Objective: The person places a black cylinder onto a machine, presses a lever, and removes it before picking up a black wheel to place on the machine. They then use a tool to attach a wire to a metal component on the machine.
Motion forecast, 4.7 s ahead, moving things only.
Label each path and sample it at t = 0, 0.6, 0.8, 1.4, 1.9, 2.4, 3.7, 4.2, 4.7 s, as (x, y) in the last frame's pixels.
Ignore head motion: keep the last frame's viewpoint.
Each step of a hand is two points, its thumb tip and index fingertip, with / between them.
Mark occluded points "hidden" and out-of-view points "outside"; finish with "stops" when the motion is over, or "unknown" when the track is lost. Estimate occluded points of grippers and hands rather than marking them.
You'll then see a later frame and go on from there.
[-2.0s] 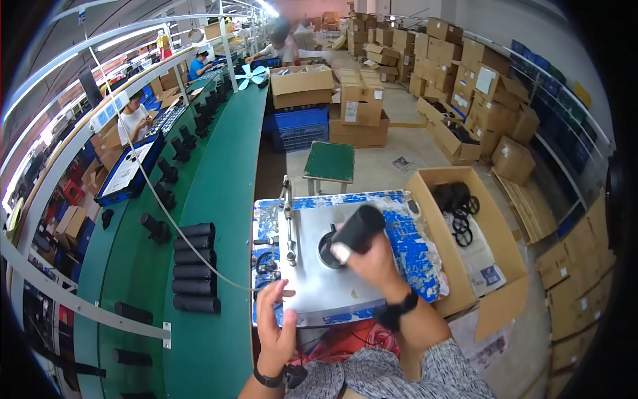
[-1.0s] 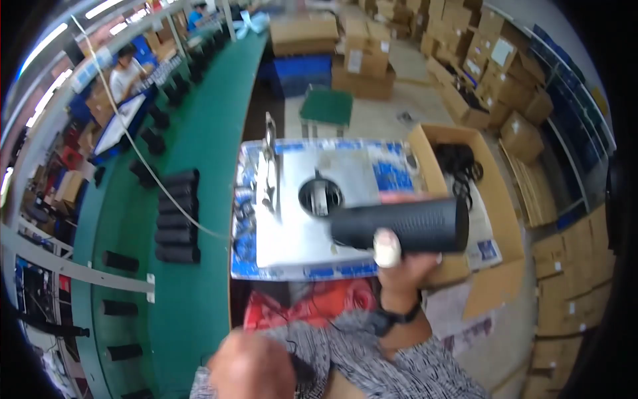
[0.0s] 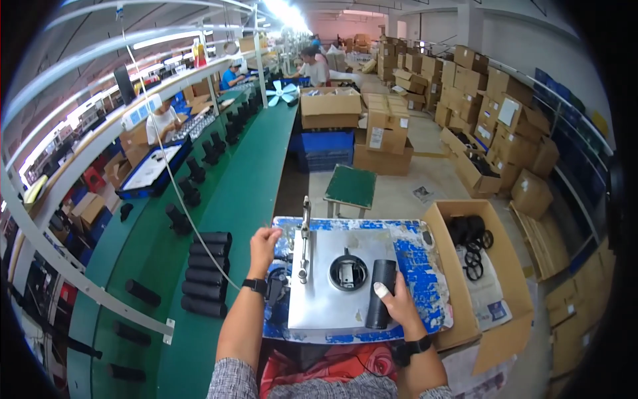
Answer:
left hand: (277, 231)/(279, 229) (299, 213)/(300, 214) (300, 216)/(297, 217) (300, 214)/(298, 217) (296, 213)/(293, 216) (298, 215)/(295, 218) (299, 211)/(297, 215) (297, 214)/(294, 216) (273, 232)/(276, 229)
right hand: (375, 284)/(387, 268) (384, 302)/(390, 277) (383, 303)/(389, 277) (383, 306)/(389, 279) (380, 310)/(386, 282) (380, 311)/(382, 284) unknown

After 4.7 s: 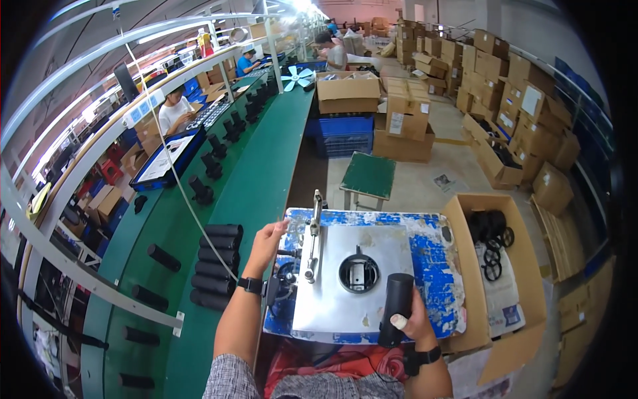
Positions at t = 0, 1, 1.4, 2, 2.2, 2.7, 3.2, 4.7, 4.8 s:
left hand: (284, 227)/(287, 224) (281, 262)/(282, 257) (301, 207)/(303, 207) (313, 210)/(308, 212) (315, 209)/(308, 210) (317, 200)/(306, 203) (305, 206)/(305, 209) (311, 205)/(308, 210) (311, 205)/(309, 210)

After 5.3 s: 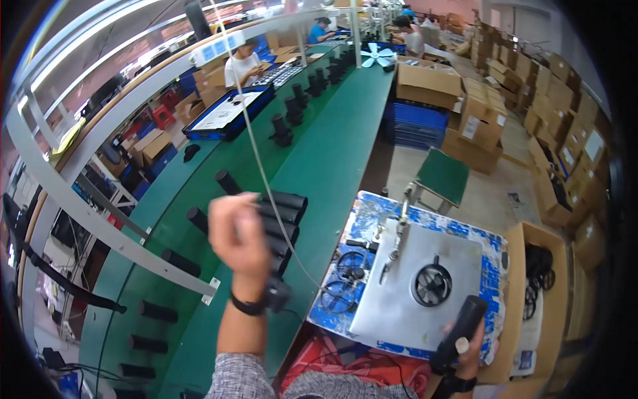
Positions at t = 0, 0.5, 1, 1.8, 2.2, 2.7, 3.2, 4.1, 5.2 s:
black cylinder: (460, 334) (466, 334) (463, 328) (461, 329) (453, 331) (455, 333) (457, 330) (483, 333) (493, 311)
black cylinder: (229, 185) (233, 191) (276, 192) (281, 189) stops
black cylinder: (199, 219) (199, 219) (199, 219) (207, 240) (219, 295) (243, 297) stops
black cylinder: (181, 262) (181, 262) (181, 262) (181, 262) (181, 262) (185, 248) (221, 340) (233, 311) (233, 311)
left hand: (255, 201)/(253, 182) (232, 176)/(226, 168) (260, 177)/(259, 177) (196, 236)/(183, 229) (227, 275)/(223, 282) (195, 239)/(187, 231) (194, 329)/(195, 318) (271, 348)/(261, 334) (311, 340)/(314, 332)
right hand: (459, 338)/(473, 307) (473, 335)/(475, 316) (482, 323)/(472, 319) (469, 334)/(476, 303) (460, 334)/(471, 296) (463, 334)/(474, 298) (467, 334)/(473, 302) (497, 332)/(495, 296) (485, 328)/(506, 324)

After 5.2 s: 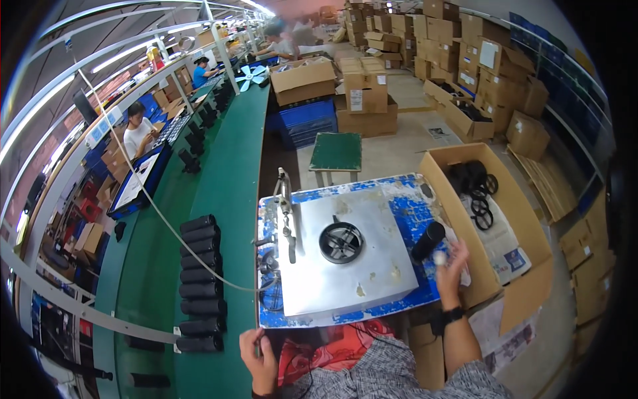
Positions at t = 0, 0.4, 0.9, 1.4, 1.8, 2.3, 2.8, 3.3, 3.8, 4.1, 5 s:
left hand: (265, 340)/(262, 332) (266, 198)/(265, 195) (282, 192)/(285, 204) (278, 192)/(280, 205) (278, 191)/(281, 204) (278, 193)/(284, 202) (277, 193)/(282, 205) (278, 193)/(283, 203) (277, 193)/(283, 204) (278, 194)/(284, 205) (208, 300)/(253, 264)
right hand: (438, 258)/(460, 243) (331, 221)/(328, 210) (290, 177)/(282, 173) (288, 181)/(278, 176) (290, 183)/(278, 177) (287, 181)/(278, 175) (284, 183)/(278, 177) (284, 182)/(278, 177) (284, 182)/(278, 176) (286, 184)/(278, 177) (246, 267)/(228, 220)

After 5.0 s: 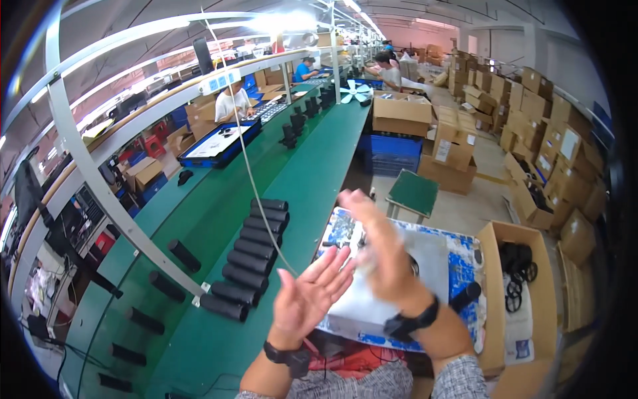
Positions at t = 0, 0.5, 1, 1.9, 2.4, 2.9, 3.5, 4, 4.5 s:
left hand: (283, 268)/(335, 254) (312, 349)/(350, 339) outside (325, 251)/(330, 244) (315, 246)/(319, 228) (318, 251)/(318, 240) (325, 249)/(326, 240) (271, 313)/(278, 303) (226, 300)/(227, 290)
right hand: (349, 251)/(345, 209) (305, 392)/(284, 333) (446, 345)/(424, 317) (447, 315)/(463, 297) (425, 294)/(440, 268) (425, 306)/(428, 291) (421, 308)/(426, 295) (435, 302)/(426, 298) (329, 233)/(242, 260)

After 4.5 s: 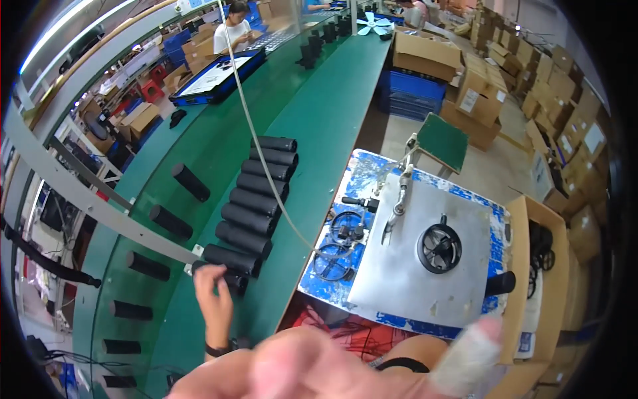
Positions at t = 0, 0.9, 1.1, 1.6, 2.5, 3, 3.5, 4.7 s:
black cylinder: (190, 183) (201, 178) (198, 249) (224, 302) (212, 303) stops
black cylinder: (171, 221) (171, 221) (171, 221) (171, 221) (188, 215) hidden hidden (199, 328)
black cylinder: (148, 266) (148, 266) (148, 266) (148, 266) hidden hidden hidden (163, 252)
left hand: (216, 279)/(215, 267) (189, 179)/(181, 163) (159, 232)/(160, 219) (194, 289)/(198, 298) (172, 215)/(164, 196) (184, 311)/(179, 307) (200, 312)/(182, 307) (150, 257)/(135, 255)
right hand: (398, 272)/(197, 334) (403, 358)/(384, 338) (402, 349)/(405, 336) (415, 324)/(418, 319) (400, 323)/(401, 316) (395, 325)/(395, 318) (396, 327)/(396, 319) (410, 305)/(411, 299)

